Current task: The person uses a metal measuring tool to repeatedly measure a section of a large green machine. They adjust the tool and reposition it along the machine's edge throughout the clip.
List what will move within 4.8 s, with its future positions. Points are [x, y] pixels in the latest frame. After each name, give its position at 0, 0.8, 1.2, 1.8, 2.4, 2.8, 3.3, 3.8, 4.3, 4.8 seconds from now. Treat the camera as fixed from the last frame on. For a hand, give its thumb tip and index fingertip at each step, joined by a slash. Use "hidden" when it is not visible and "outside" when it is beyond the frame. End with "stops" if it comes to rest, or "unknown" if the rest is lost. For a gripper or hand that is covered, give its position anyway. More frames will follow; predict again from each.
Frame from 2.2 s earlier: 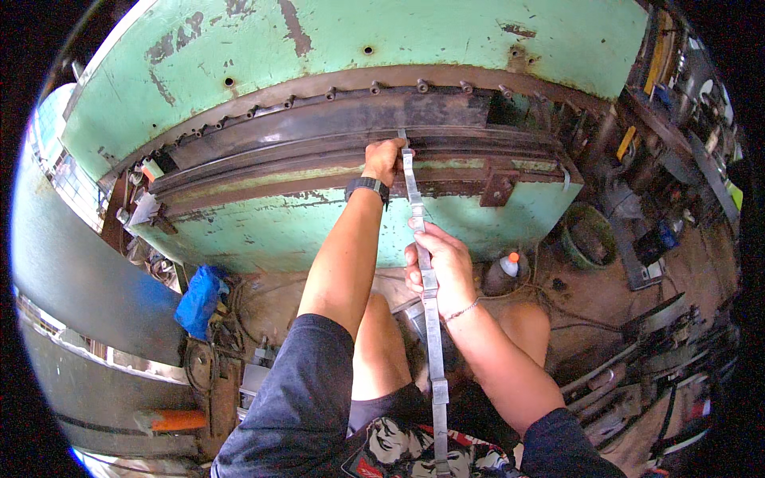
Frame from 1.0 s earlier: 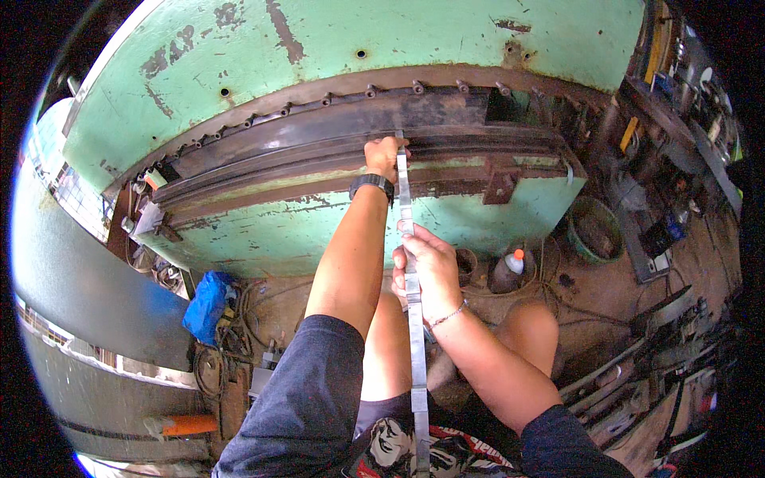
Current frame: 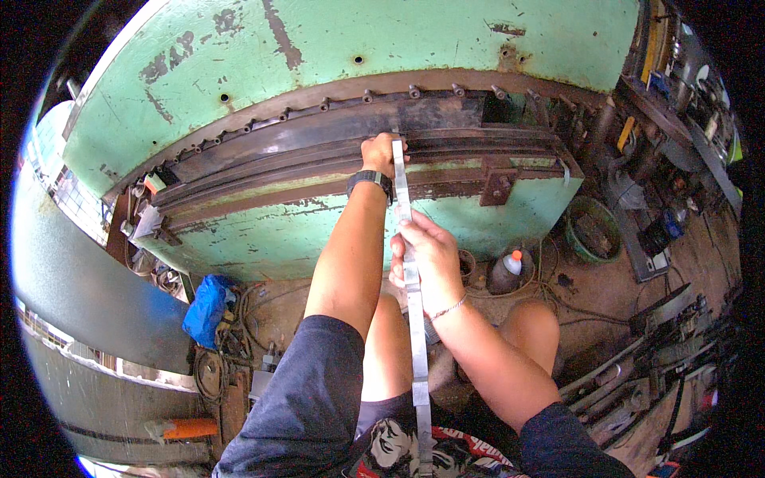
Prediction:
bent silver metal strip: [414, 299] [452, 285] [451, 289] [475, 288] [531, 283] [594, 260] [588, 283] [504, 293] [491, 307] [528, 289]
left hand: [397, 137]/[401, 139] [393, 194]/[397, 201] [394, 198]/[395, 202] [402, 199]/[404, 205] [414, 201]/[417, 206] [416, 204]/[419, 208] [425, 203]/[426, 204] [417, 178]/[429, 179] [410, 159]/[418, 155] [449, 122]/[455, 118]
right hand: [403, 221]/[394, 215] [417, 189]/[403, 185] [415, 193]/[402, 188] [469, 215]/[462, 207] [525, 226]/[510, 215] [568, 217]/[551, 213] [565, 251]/[540, 244] [513, 284]/[478, 277] [402, 411]/[391, 404] [529, 368]/[534, 353]

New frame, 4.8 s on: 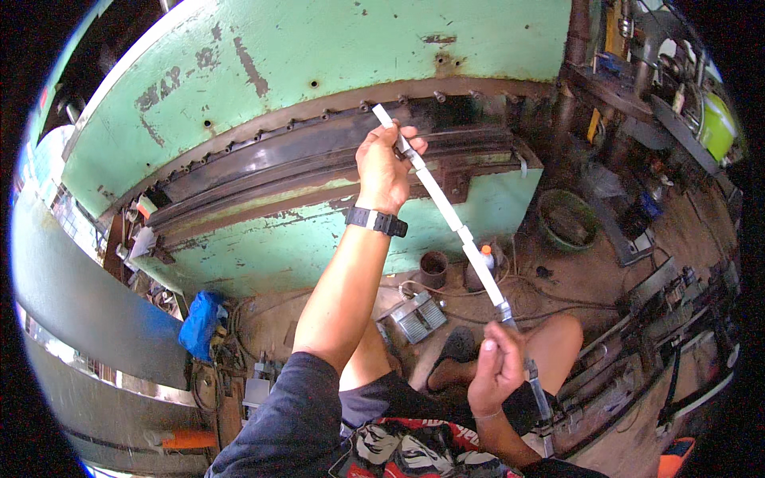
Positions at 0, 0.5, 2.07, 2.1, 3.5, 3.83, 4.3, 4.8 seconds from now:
bent silver metal strip: [483, 269] [439, 255] [391, 258] [397, 256] [377, 231] [379, 221] stops
left hand: [393, 127]/[398, 124] [384, 121]/[391, 119] [390, 203]/[391, 206] [393, 206]/[393, 210] [370, 162]/[368, 175] [371, 160]/[370, 171] [361, 161]/[370, 168] [356, 170]/[360, 168]
right hand: [490, 342]/[493, 327] [454, 325]/[454, 316] [408, 317]/[404, 325] [409, 317]/[404, 324] [378, 191]/[387, 198] [375, 157]/[373, 163] [379, 163]/[374, 170] [377, 165]/[379, 175]

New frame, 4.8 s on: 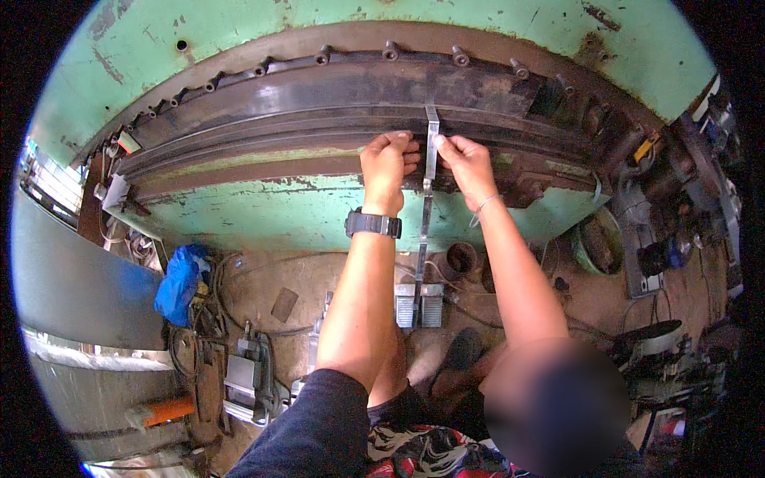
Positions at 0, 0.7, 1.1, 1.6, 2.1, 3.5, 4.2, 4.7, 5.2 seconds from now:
bent silver metal strip: [426, 217] [425, 235] [420, 234] [425, 220] [429, 238] stops
left hand: [404, 138]/[409, 135] [428, 196]/[423, 207] [424, 187]/[419, 205] [429, 169]/[427, 198] [426, 164]/[434, 206] [423, 163]/[429, 200] [424, 163]/[431, 203] [422, 161]/[430, 204] [425, 165]/[428, 196]
right hand: [435, 138]/[432, 150] [446, 236]/[448, 230] [448, 232]/[448, 225] [429, 126]/[433, 139] [426, 119]/[438, 140] [425, 116]/[430, 137] stops

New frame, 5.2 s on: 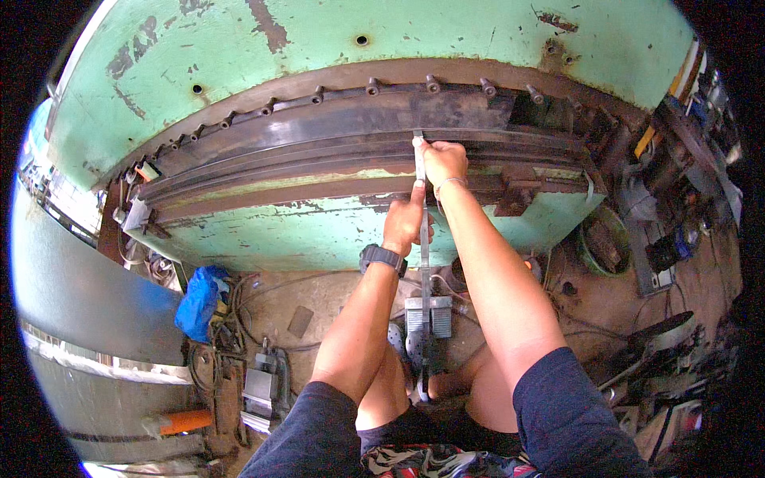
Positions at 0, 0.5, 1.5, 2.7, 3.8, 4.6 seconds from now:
left hand: [420, 184]/[426, 212] [417, 182]/[428, 219] [416, 183]/[425, 217] [430, 186]/[434, 211] [434, 202]/[436, 216] [438, 204]/[441, 216]

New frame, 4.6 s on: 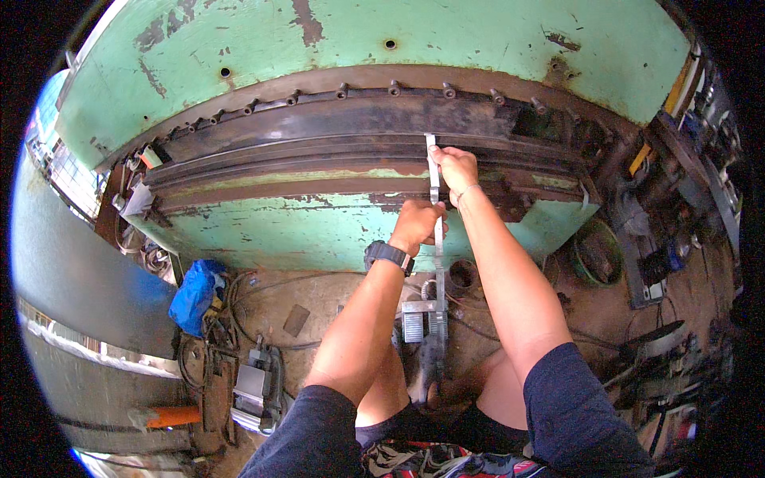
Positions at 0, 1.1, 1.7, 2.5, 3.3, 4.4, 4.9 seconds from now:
bent silver metal strip: [439, 257] [506, 272] [506, 257] [588, 296] [601, 267] stops
left hand: [443, 205]/[445, 217] [512, 215]/[518, 220] [519, 222]/[521, 222] [535, 211]/[523, 178] [543, 188]/[543, 174] stops
right hand: [430, 146]/[429, 157] [510, 147]/[507, 161] [523, 255]/[528, 244] [601, 355]/[593, 335] [630, 330]/[617, 315] [636, 327]/[617, 313] [638, 324]/[618, 312]

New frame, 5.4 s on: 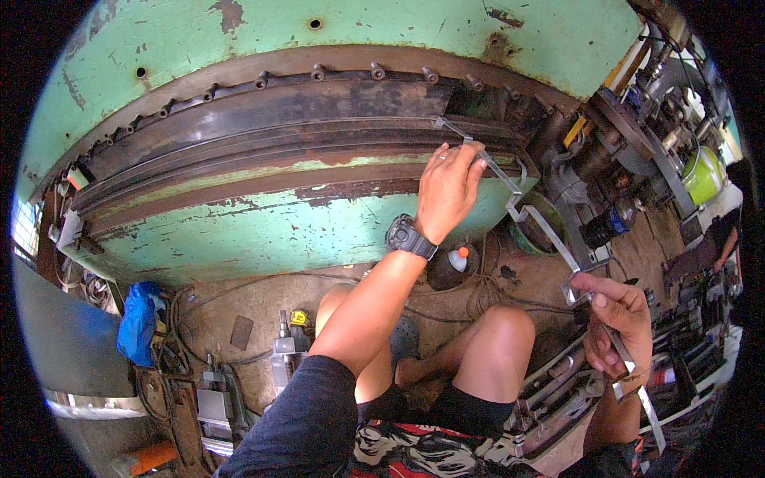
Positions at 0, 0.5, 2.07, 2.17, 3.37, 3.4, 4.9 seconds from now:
bent silver metal strip: [551, 239] [552, 237] [573, 217] [568, 212] [565, 248] [566, 249] [438, 222]
left hand: [481, 163]/[480, 147] [482, 162]/[480, 148] [414, 159]/[408, 149] [394, 162]/[387, 150] [460, 190]/[456, 186] [462, 188]/[457, 185] [439, 154]/[440, 164]
right hand: [601, 293]/[578, 283] [602, 293]/[577, 283] [622, 261]/[595, 251] [623, 258]/[594, 248] [605, 296]/[589, 274] [604, 299]/[588, 277] [492, 296]/[486, 292]

